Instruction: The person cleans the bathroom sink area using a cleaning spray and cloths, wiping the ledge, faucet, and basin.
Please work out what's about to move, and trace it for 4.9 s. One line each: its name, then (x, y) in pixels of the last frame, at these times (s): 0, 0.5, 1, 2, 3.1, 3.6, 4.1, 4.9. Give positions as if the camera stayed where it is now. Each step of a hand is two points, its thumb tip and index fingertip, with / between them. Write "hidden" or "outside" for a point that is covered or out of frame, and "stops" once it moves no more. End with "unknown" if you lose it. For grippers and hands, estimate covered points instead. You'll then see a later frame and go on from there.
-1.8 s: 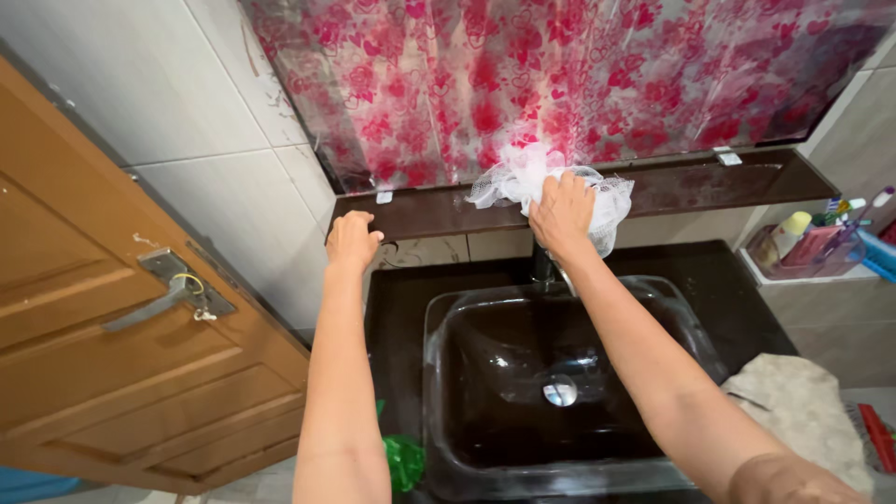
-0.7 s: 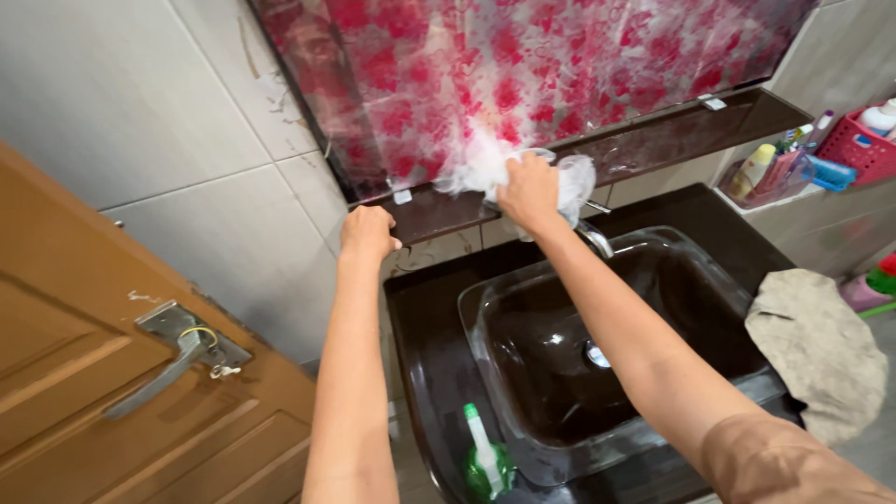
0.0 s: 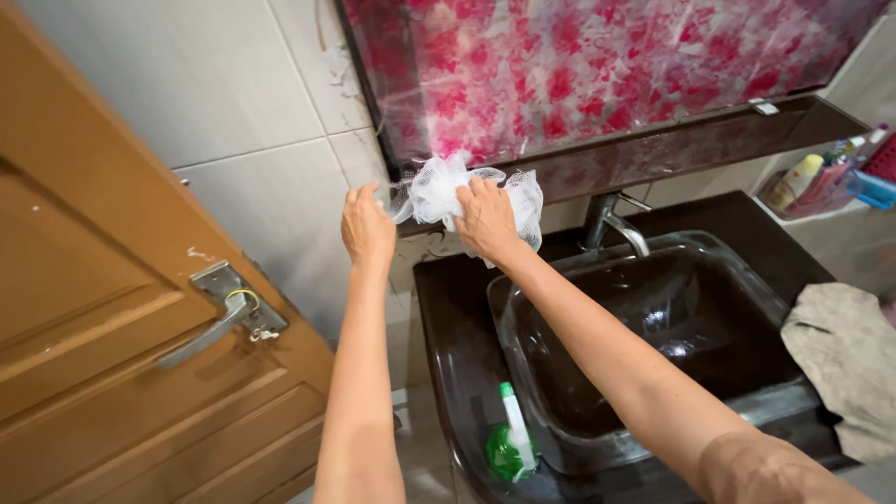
white mesh bath sponge: (473, 199) (447, 196) (444, 207) (440, 209) (592, 175) (441, 211) (425, 215) (441, 198)
left hand: (377, 203)/(376, 186) (414, 218)/(410, 212) (400, 235)/(400, 235) (413, 222)/(391, 194) (446, 216)/(442, 198) (358, 224)/(360, 213) (346, 258)/(345, 244) (358, 234)/(359, 218)
right hand: (454, 216)/(460, 199) (428, 212)/(422, 191) (424, 233)/(418, 206) (427, 232)/(419, 209) (567, 184)/(579, 168) (426, 231)/(425, 208) (390, 253)/(391, 246) (423, 217)/(425, 193)

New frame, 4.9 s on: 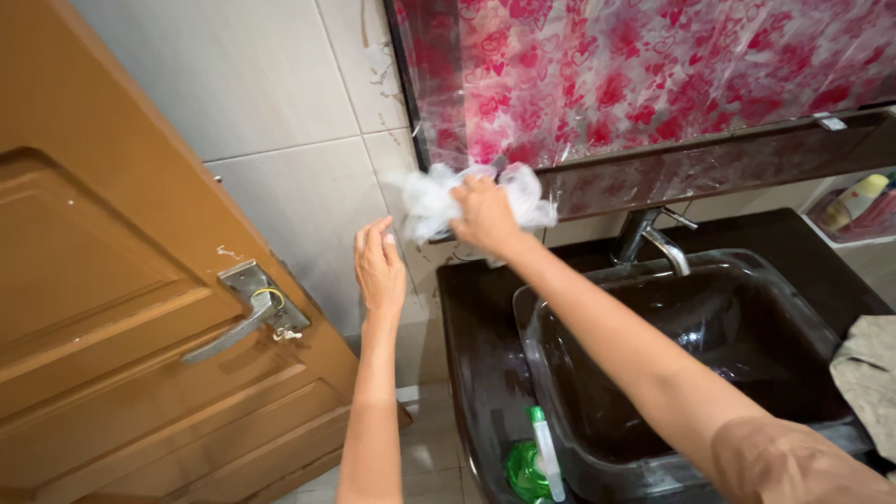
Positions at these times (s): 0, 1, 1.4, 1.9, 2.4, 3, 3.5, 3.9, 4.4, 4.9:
white mesh bath sponge: (473, 203) (444, 227) (492, 203) (639, 180) (525, 208) (635, 194) (473, 214) (464, 227) (585, 219) (542, 201)
left hand: (386, 237)/(388, 220) (387, 257)/(382, 242) (424, 236)/(427, 219) (463, 237)/(462, 223) (452, 237)/(452, 229) (456, 238)/(450, 220) (395, 250)/(395, 233) (381, 252)/(380, 235) (400, 242)/(403, 227) (487, 222)/(487, 202)
right hand: (453, 222)/(456, 197) (433, 279)/(429, 274) (491, 220)/(466, 201) (618, 186)/(620, 167) (491, 227)/(498, 206) (607, 207)/(605, 183) (433, 231)/(435, 210) (442, 276)/(441, 269) (577, 233)/(568, 213) (508, 214)/(512, 193)

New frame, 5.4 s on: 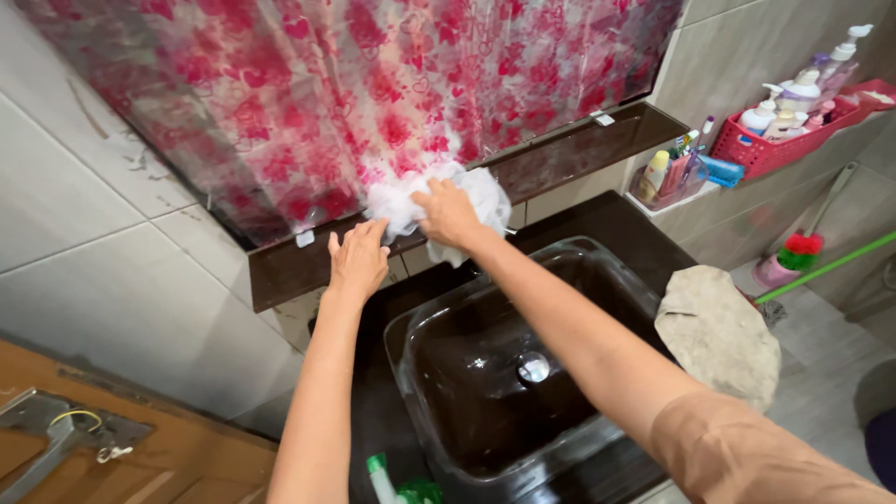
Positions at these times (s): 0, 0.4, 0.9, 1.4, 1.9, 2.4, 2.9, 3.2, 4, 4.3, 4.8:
white mesh bath sponge: (441, 207) (457, 202) (498, 185) (579, 158) (633, 138) (636, 131) (653, 168) (685, 187) (634, 128) (639, 136) (585, 158)
left hand: (385, 251)/(384, 222) (382, 256)/(374, 231) (392, 222)/(379, 235) (450, 213)/(439, 213) (527, 184)/(512, 181) (530, 185)/(512, 175) (528, 185)/(508, 169) (529, 187)/(509, 170) (528, 188)/(507, 170) (529, 187)/(508, 170) (524, 187)/(518, 173)
right hand: (417, 217)/(414, 198) (418, 219)/(424, 193) (467, 195)/(471, 179) (548, 155)/(555, 144) (609, 135)/(616, 122) (622, 127)/(622, 112) (647, 179)/(639, 153) (683, 181)/(683, 155) (611, 130)/(624, 89) (614, 141)/(629, 112) (562, 159)/(566, 142)

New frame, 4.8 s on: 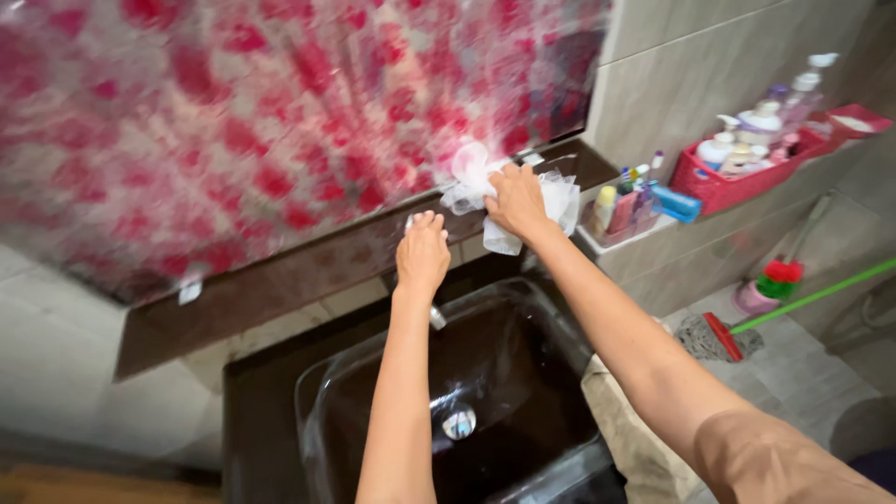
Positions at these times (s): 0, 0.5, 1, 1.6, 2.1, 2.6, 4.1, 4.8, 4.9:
white mesh bath sponge: (512, 199) (404, 243) (310, 343) (324, 430) (294, 423) stops
beige cleaning cloth: (630, 434) (630, 434) (630, 434) (630, 434) (630, 434) (646, 417) (596, 322) (554, 178) (552, 175)
left hand: (444, 231)/(440, 214) (375, 304)/(366, 276) (247, 352)/(247, 349) (260, 366)/(258, 364) (446, 324)/(429, 315) (559, 357)/(554, 338) (488, 262)/(487, 261) (519, 192)/(506, 169) (523, 193)/(504, 169)
right hand: (488, 199)/(491, 181) (386, 252)/(379, 231) (287, 342)/(277, 320) (306, 422)/(293, 384) (520, 341)/(517, 323) (615, 366)/(597, 343) (693, 230)/(690, 226) (554, 174)/(558, 155) (545, 174)/(548, 146)

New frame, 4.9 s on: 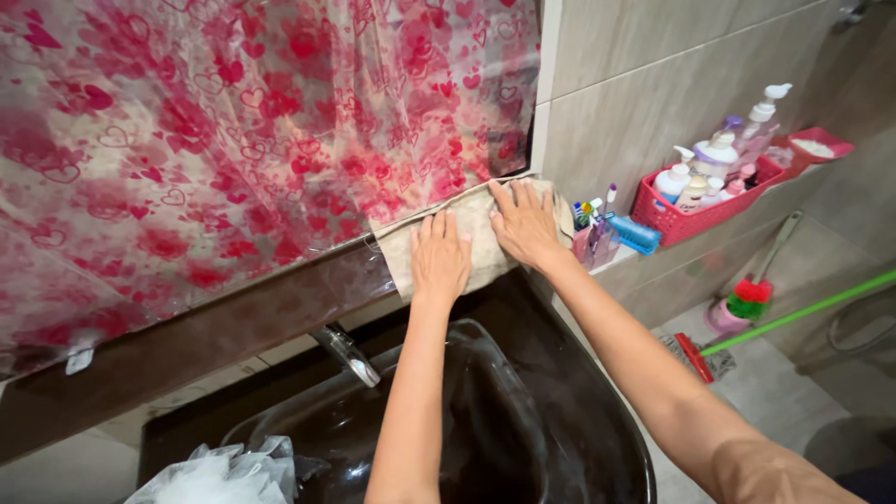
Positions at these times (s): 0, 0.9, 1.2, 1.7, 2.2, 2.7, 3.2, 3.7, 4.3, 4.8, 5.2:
beige cleaning cloth: (473, 238) (478, 256) (480, 244) (481, 247) (441, 279) (426, 257) (403, 278) (371, 292) (346, 299) (293, 326) (288, 322)
left hand: (468, 237)/(449, 211) (473, 251)/(456, 221) (474, 241)/(458, 215) (469, 239)/(452, 213) (438, 276)/(418, 251) (412, 251)/(393, 228) (405, 276)/(386, 245) (376, 278)/(356, 254) (361, 285)/(343, 260) (314, 303)/(298, 277) (315, 294)/(300, 267)
right hand: (493, 215)/(496, 185) (497, 240)/(499, 213) (489, 223)/(491, 197) (485, 220)/(490, 192) (457, 261)/(465, 231) (426, 238)/(435, 208) (422, 254)/(435, 223) (386, 268)/(390, 238) (370, 273)/(381, 242) (327, 293)/(333, 260) (325, 283)/(336, 245)

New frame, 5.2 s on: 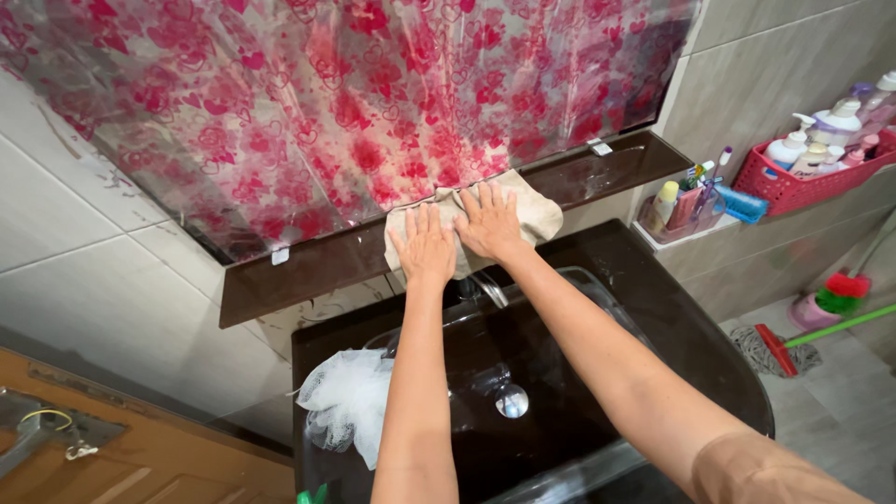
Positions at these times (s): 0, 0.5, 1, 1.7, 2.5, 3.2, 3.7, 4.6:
beige cleaning cloth: (470, 224) (446, 241) (454, 237) (445, 236) (400, 251) (380, 256) (367, 261) (332, 280)
left hand: (447, 227)/(433, 205) (431, 246)/(414, 222) (430, 238)/(411, 214) (423, 241)/(404, 218) (372, 252)/(354, 231) (354, 261)/(328, 244) (343, 255)/(323, 239) (301, 279)/(276, 264)
right hand: (456, 218)/(465, 188) (440, 245)/(447, 216) (438, 232)/(444, 204) (431, 233)/(438, 205) (382, 252)/(386, 219) (361, 268)/(361, 240) (344, 261)/(345, 234) (306, 290)/(307, 260)

